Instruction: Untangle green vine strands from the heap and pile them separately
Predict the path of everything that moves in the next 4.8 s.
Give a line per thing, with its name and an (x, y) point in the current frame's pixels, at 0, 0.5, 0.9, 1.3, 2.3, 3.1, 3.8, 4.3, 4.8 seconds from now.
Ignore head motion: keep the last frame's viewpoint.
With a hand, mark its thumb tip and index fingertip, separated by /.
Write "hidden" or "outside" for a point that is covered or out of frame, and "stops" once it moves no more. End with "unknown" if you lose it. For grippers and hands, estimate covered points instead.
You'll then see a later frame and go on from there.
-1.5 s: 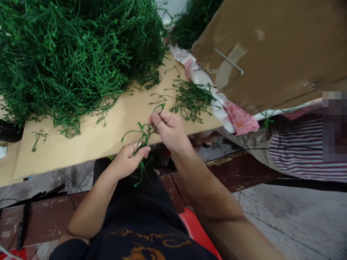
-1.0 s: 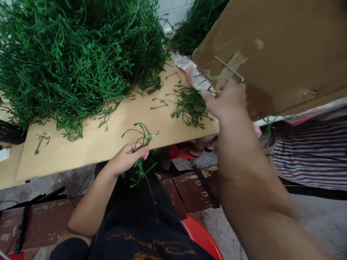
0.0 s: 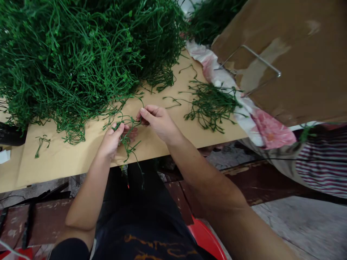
tangled green vine sprig: (126, 134) (117, 121) (115, 130) (120, 136) (122, 137) (131, 138) (130, 118) (132, 119) (132, 121)
left hand: (127, 122)/(126, 128) (121, 124)/(123, 134) (120, 126)/(123, 134) (128, 141)/(126, 138) (133, 141)/(129, 139) (137, 140)/(135, 143) (144, 120)/(140, 120) (145, 118)/(140, 120) (139, 115)/(139, 116)
right hand: (138, 108)/(139, 119) (127, 94)/(134, 110) (196, 71)/(201, 81) (143, 112)/(150, 113) (134, 128)/(138, 132) (147, 100)/(155, 107) (146, 114)/(145, 121) (152, 98)/(159, 104) (185, 93)/(195, 82)

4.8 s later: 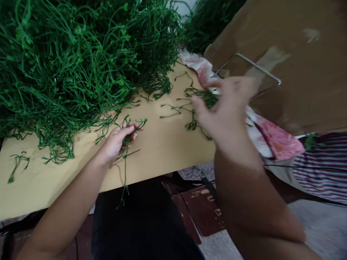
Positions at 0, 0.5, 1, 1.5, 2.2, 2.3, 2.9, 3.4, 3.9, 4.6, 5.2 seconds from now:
tangled green vine sprig: (129, 134) (132, 135) (142, 126) (134, 131) (136, 128) (137, 130) (134, 125) (133, 131) (132, 131) (132, 131) (133, 136)
green vine strand: hidden hidden hidden hidden hidden hidden (158, 126) (232, 90) hidden hidden hidden
left hand: (136, 127)/(137, 128) (135, 119)/(138, 126) (147, 133)/(142, 120) (131, 125)/(129, 128) (133, 128)/(134, 137) (134, 129)/(134, 138) (131, 127)/(129, 136) (130, 130)/(129, 140) (132, 128)/(131, 138) (134, 132)/(132, 136) (133, 135)/(133, 139)
right hand: (187, 102)/(198, 90) (150, 119)/(156, 121) (161, 112)/(161, 120) (128, 135)/(135, 132) (144, 121)/(147, 133) (143, 118)/(148, 130) (155, 109)/(153, 125) (241, 52)/(242, 73) (138, 128)/(143, 135) (154, 117)/(153, 126) (187, 85)/(200, 96)

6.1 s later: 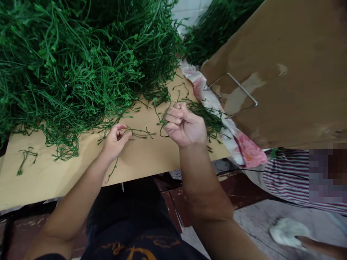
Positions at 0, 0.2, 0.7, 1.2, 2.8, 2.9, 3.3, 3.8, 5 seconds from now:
tangled green vine sprig: (127, 131) (131, 131) (131, 131) (131, 131) (131, 131) (131, 131) (147, 126) (131, 129) (138, 136)
green vine strand: (162, 121) (155, 128) (137, 142) (148, 142) (217, 109) hidden hidden hidden hidden
left hand: (130, 133)/(126, 129) (131, 136)/(126, 126) (136, 139)/(140, 142) (152, 148)/(150, 145) (208, 138)/(205, 136) (218, 139)/(217, 120) (148, 129)/(148, 120) (122, 130)/(124, 130) (129, 139)/(130, 146)
right hand: (179, 102)/(182, 112) (170, 109)/(173, 118) (152, 146)/(153, 158) (164, 147)/(161, 158) (229, 93)/(229, 103) (221, 99)/(225, 104) (189, 117)/(185, 114) (136, 135)/(136, 134) (166, 126)/(163, 134)

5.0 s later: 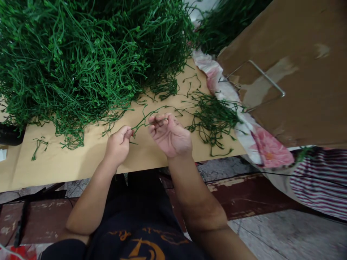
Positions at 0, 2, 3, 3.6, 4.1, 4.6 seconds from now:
small clump of green vines: (164, 87) (164, 87) (156, 97) (165, 101) stops
green vine strand: hidden hidden hidden (149, 130) (117, 141) hidden
right hand: (167, 116)/(166, 125) (186, 110)/(183, 107) (159, 90)/(154, 93) (145, 113)/(143, 122) (124, 130)/(123, 135) (196, 104)/(195, 101)

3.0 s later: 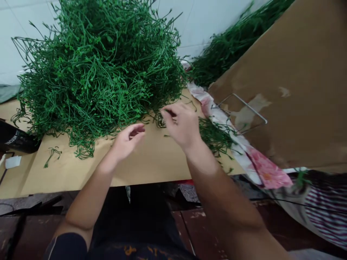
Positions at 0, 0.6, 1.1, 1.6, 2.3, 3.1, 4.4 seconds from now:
small clump of green vines: (161, 118) (169, 122) (169, 122) (169, 122) (169, 117) (137, 137) (137, 140)
green vine strand: hidden (155, 145) (127, 152) hidden hidden hidden hidden
left hand: (143, 133)/(143, 129) (153, 148)/(153, 149) (108, 162)/(111, 161) (120, 160)/(122, 160) (142, 143)/(144, 139) (123, 137)/(121, 133) (134, 136)/(134, 136)
right hand: (164, 113)/(159, 115) (152, 130)/(150, 137) (134, 143)/(132, 148) (194, 126)/(194, 123) (164, 119)/(165, 117) (151, 142)/(151, 135) (140, 143)/(143, 140)

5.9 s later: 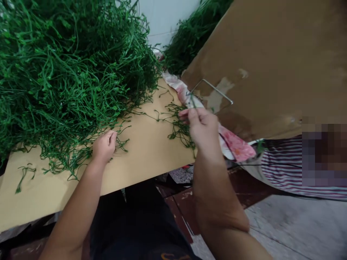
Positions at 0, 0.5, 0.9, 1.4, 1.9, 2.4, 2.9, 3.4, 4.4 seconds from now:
green vine strand: (192, 105) (209, 114) hidden hidden hidden hidden hidden hidden hidden
right hand: (192, 108)/(180, 111) (198, 108)/(206, 103) (157, 121)/(156, 119) (121, 139)/(122, 138) (117, 140)/(122, 138) (118, 141)/(125, 144) (124, 135)/(129, 140) (120, 145)/(121, 149) (125, 142)/(129, 141)

